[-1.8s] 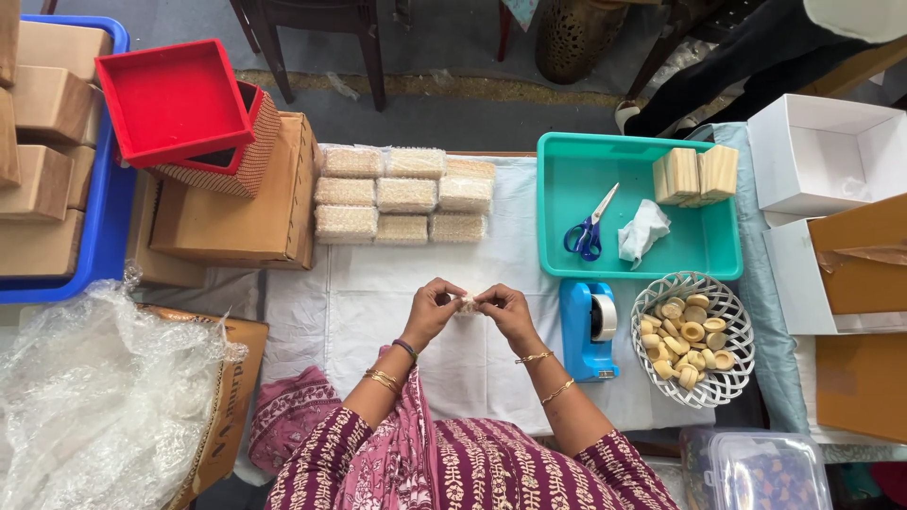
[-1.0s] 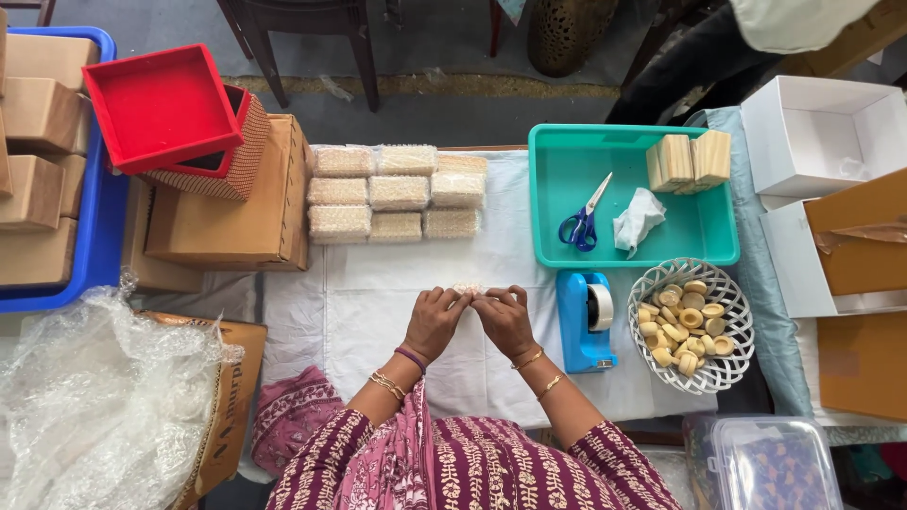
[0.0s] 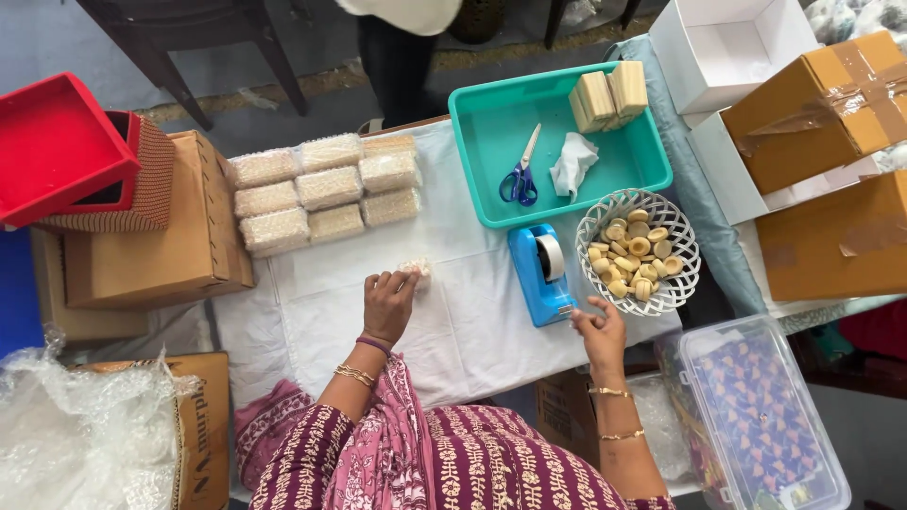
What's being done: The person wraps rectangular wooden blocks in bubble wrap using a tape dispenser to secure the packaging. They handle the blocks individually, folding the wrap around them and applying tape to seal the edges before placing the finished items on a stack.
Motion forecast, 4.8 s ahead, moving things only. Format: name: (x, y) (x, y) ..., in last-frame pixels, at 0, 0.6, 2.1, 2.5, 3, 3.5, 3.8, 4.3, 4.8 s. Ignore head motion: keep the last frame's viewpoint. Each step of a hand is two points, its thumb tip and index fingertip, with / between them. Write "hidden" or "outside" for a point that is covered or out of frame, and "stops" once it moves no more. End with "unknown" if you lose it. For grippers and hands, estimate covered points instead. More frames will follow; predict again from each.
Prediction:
bubble-wrapped wooden block: (414, 271) (414, 272) (415, 274) (414, 274) (416, 283) (421, 288) (411, 298) (416, 293) (415, 283)
strip of clear tape: (568, 310) (554, 343) hidden hidden hidden hidden hidden hidden hidden
left hand: (411, 285)/(417, 271) (410, 288)/(419, 275) (406, 294)/(417, 271) (413, 286)/(409, 269) (424, 297)/(415, 270) (420, 328)/(389, 280) (413, 299)/(404, 274) (420, 303)/(408, 296) (415, 307)/(390, 271)
right hand: (576, 309)/(582, 301) (556, 335)/(560, 334) (420, 270)/(429, 270) (434, 287)/(451, 277) (444, 291)/(451, 269) (416, 305)/(416, 281) (415, 310)/(410, 283) (415, 301)/(410, 281) (415, 300)/(414, 260)

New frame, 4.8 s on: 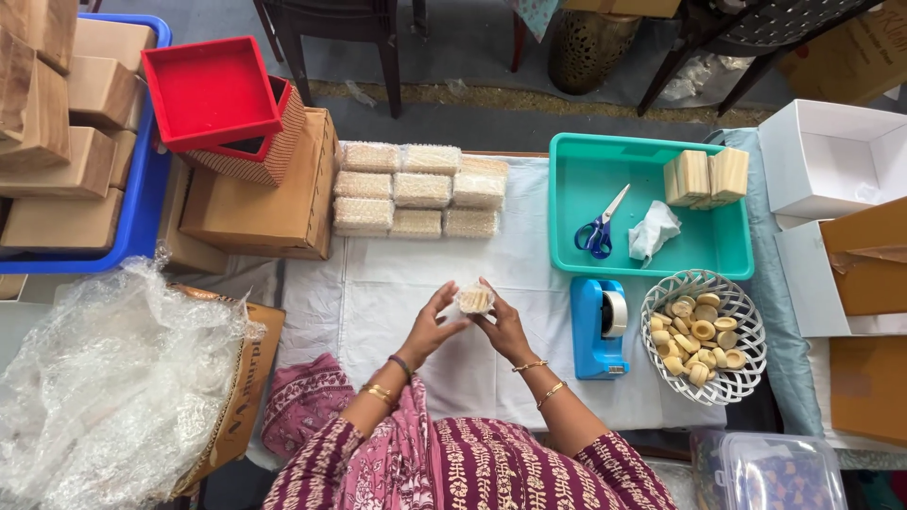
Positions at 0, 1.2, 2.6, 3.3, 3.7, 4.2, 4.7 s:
left hand: (469, 321)/(452, 281) (474, 308)/(475, 293) (479, 298)/(479, 290) (479, 294)/(481, 291) (481, 297)/(480, 294) (490, 303)/(481, 292) (488, 300)/(480, 291)
right hand: (470, 315)/(479, 277) (485, 305)/(480, 283) (484, 313)/(484, 306) (485, 305)/(483, 288) (486, 306)/(483, 288) (623, 355)/(627, 353) (618, 358)/(617, 361)

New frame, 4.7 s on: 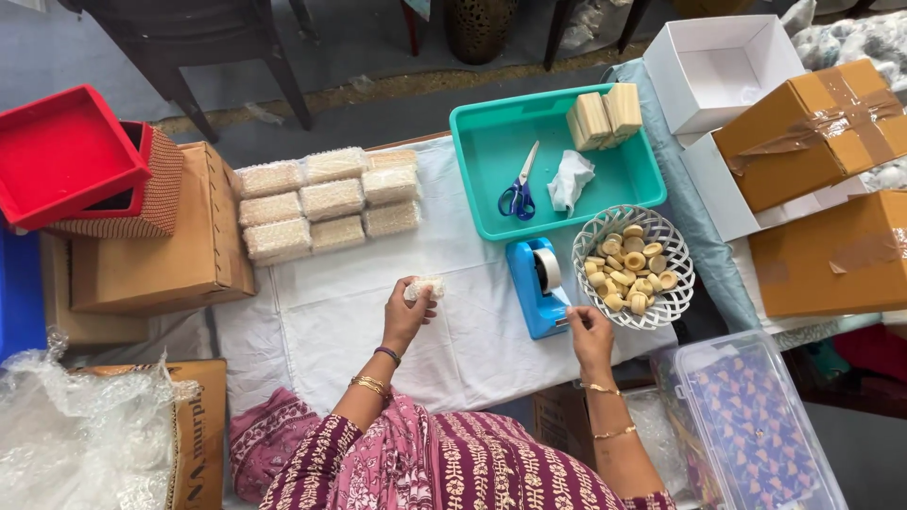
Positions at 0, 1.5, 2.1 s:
strip of clear tape: (561, 296) (447, 285) hidden
right hand: (568, 308)/(569, 311) (429, 291)/(447, 285) (433, 301)/(437, 269)

